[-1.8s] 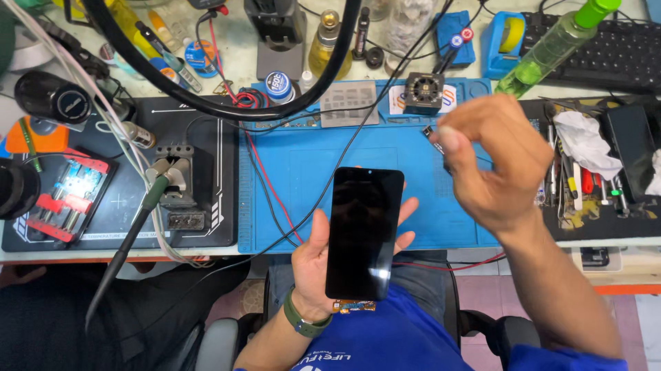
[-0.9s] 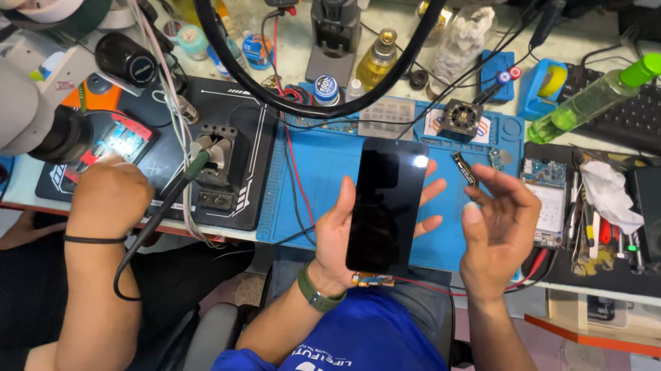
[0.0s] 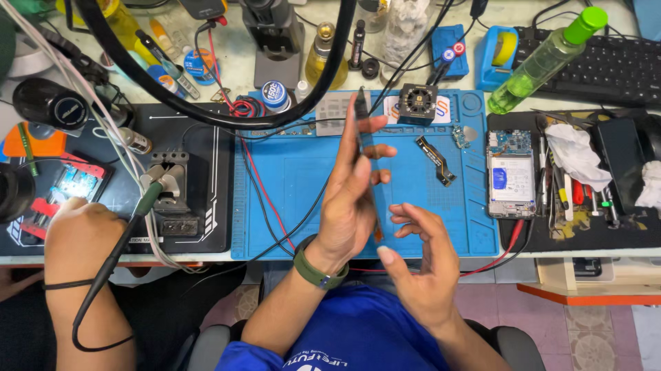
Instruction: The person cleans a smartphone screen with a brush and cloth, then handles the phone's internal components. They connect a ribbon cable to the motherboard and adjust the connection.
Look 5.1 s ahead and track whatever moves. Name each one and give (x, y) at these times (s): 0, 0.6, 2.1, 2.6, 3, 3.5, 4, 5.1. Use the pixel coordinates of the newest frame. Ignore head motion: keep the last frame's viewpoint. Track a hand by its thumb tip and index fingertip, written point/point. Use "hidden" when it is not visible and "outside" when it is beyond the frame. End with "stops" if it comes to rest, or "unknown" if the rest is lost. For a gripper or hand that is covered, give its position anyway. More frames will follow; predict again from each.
green-backed phone screen: (369, 165) (378, 221) (393, 260) (383, 261) (382, 267) (248, 256) (174, 275) (196, 265)
red and black multimeter probes: (521, 234) (521, 234) (521, 234) (521, 234) (521, 234) (521, 234) (521, 234) (574, 228)
left hand: (360, 159)/(363, 109) (374, 230)/(370, 191) (398, 217)/(398, 214) (392, 224)/(391, 223) (367, 226)/(379, 222) (238, 270)/(241, 259) (163, 294)/(170, 284) (184, 279)/(186, 264)
right hand: (380, 247)/(407, 203) (413, 234)/(417, 214) (436, 219)/(434, 210) (419, 224)/(420, 217) (411, 224)/(408, 219) (349, 240)/(346, 218) (276, 312)/(263, 274) (573, 247)/(590, 229)

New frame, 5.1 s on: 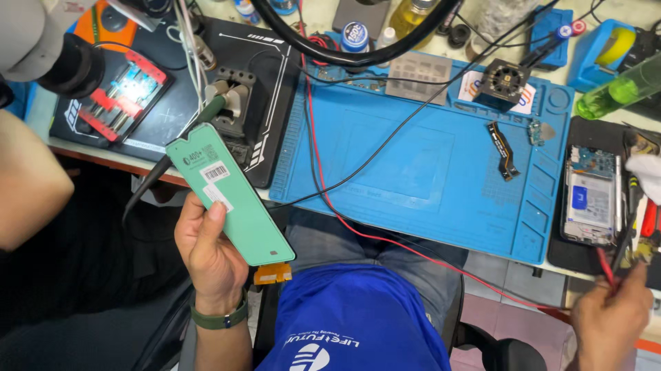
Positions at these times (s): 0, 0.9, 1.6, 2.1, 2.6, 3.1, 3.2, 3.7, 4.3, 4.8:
green-backed phone screen: (230, 195) (268, 206) (311, 206) (299, 229) (196, 225) (314, 193) (369, 159) (415, 162) (404, 168) (419, 166)
black ribbon cable: (502, 150) (502, 150) (502, 150) (502, 150) (502, 150) (502, 150) (502, 150) (500, 138) (556, 122) (556, 122)
red and black multimeter probes: (613, 264) (574, 275) outside (379, 204) (279, 165) (285, 176) stops
left hand: (217, 205)/(221, 191) (257, 212)/(262, 198) (301, 210)/(312, 198) (286, 230)/(297, 222) (189, 227)/(199, 190) (300, 188)/(317, 176) (349, 161)/(357, 154) (428, 176)/(415, 154) (413, 176)/(403, 163) (414, 146)/(415, 133)
right hand: (604, 283)/(629, 269) (564, 272)/(564, 272) (644, 286)/(634, 282) (379, 226)/(388, 200) (266, 218)/(273, 177) (471, 185)/(480, 167) (493, 167)/(513, 144) (487, 160)/(497, 136) (495, 148)/(503, 130) (432, 202)/(434, 193)

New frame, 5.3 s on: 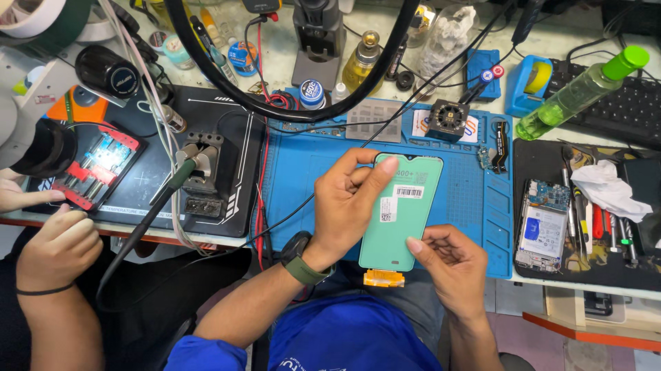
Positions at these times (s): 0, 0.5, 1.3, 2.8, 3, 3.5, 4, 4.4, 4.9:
green-backed phone screen: (400, 212) (408, 240) (379, 247) (371, 264) (367, 257) (356, 241) (355, 237) (354, 234) (344, 231)
left hand: (384, 165)/(387, 170) (373, 169)/(379, 178) (378, 218)/(380, 207) (377, 264)/(382, 264) (374, 254)/(383, 256) (361, 233)/(371, 236) (359, 229)/(368, 232) (367, 240)/(364, 226) (361, 238)/(356, 223)
right hand: (414, 245)/(416, 236) (431, 270)/(431, 259) (399, 280)/(400, 272) (400, 222)/(393, 221) (505, 215)/(498, 207) outside outside outside (660, 235)/outside

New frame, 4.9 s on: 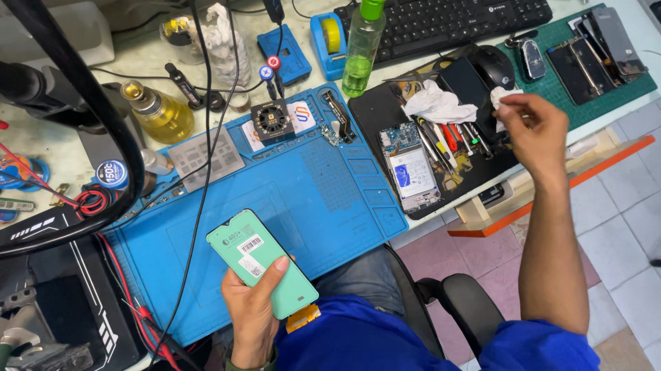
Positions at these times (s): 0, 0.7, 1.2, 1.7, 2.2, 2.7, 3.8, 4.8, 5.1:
green-backed phone screen: (262, 264) (246, 267) (232, 271) (247, 257) (239, 258) (228, 258) (244, 274) (253, 259) (259, 251)
phone frame with battery: (410, 167) (406, 167) (277, 240) (282, 222) (284, 219) (287, 235) (272, 263) (296, 247) (292, 247)
blue motherboard: (401, 137) (402, 136) (363, 169) (316, 209) hidden hidden (276, 217) (297, 208) (298, 207)
left hand: (281, 260)/(270, 248) (266, 260)/(256, 251) (249, 263)/(238, 253) (243, 253)/(244, 233) (206, 265)/(251, 223) (261, 260)/(205, 217) (276, 272)/(214, 238) (307, 245)/(226, 227) (320, 244)/(239, 210)
right hand: (507, 106)/(507, 97) (418, 175)/(450, 146) (326, 249)/(323, 207) (329, 232)/(328, 194) (371, 205)/(362, 163) (372, 229)/(358, 173) (364, 264)/(358, 184) (360, 259)/(373, 179) (356, 263)/(383, 177)

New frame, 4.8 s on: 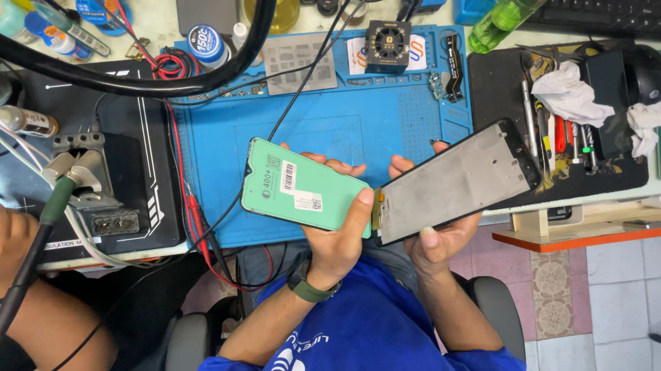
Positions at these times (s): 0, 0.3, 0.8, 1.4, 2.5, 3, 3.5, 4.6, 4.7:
green-backed phone screen: (307, 189) (314, 183) (320, 187) (330, 192) (342, 194) (355, 187) (357, 191) (386, 182) (380, 180)
phone frame with battery: (456, 182) (454, 180) (450, 190) (476, 197) (467, 204) (482, 206) (500, 222) (442, 189) (413, 181)
blue motherboard: (438, 143) (442, 142) (445, 150) (463, 153) (463, 158) (477, 160) (495, 171) (451, 161) (447, 160)
left hand: (365, 193)/(289, 147) (379, 198)/(307, 134) (389, 204)/(318, 139) (395, 214)/(337, 140) (405, 210)/(351, 140) (415, 216)/(371, 137) (414, 220)/(371, 142) (405, 239)/(399, 145) (384, 246)/(396, 151)
right hand: (424, 227)/(456, 151) (417, 229)/(471, 153) (411, 240)/(473, 165) (431, 251)/(496, 176) (425, 254)/(494, 180) (437, 257)/(501, 184) (443, 266)/(505, 188) (408, 254)/(500, 183) (393, 249)/(483, 180)

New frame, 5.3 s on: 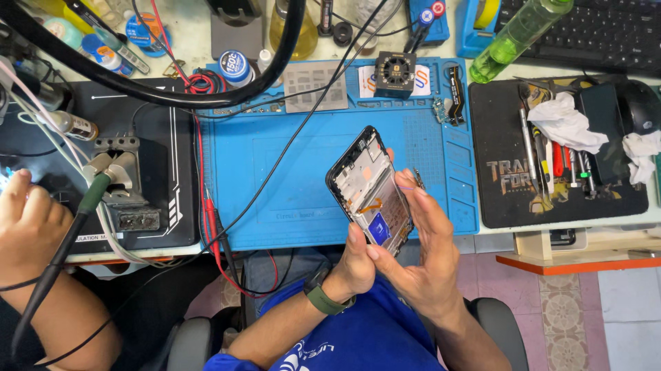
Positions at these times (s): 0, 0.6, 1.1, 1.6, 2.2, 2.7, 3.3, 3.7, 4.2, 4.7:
phone frame with battery: (372, 193) (364, 199) (384, 227) (382, 226) (386, 239) (389, 248) (392, 249) (390, 249) (379, 249) (338, 212)
blue motherboard: (418, 179) (449, 187) (387, 177) (382, 181) (400, 200) (403, 216) (401, 217) (395, 218) (383, 215) (328, 174)
left hand: (353, 229)/(389, 177) (374, 225)/(394, 180) (380, 231)/(422, 230) (394, 240)/(407, 214) (393, 255)/(411, 220) (393, 263)/(414, 225) (396, 265)/(415, 227) (393, 260)/(405, 224) (385, 247)/(378, 225) (337, 203)/(344, 183)
right hand: (369, 245)/(418, 189) (396, 220)/(399, 195) (447, 184)/(455, 158) (396, 198)/(415, 164) (427, 208)/(436, 197) (425, 212)/(427, 200) (435, 207)/(446, 178) (414, 215)/(414, 205) (403, 214)/(402, 202) (451, 114)/(461, 106)

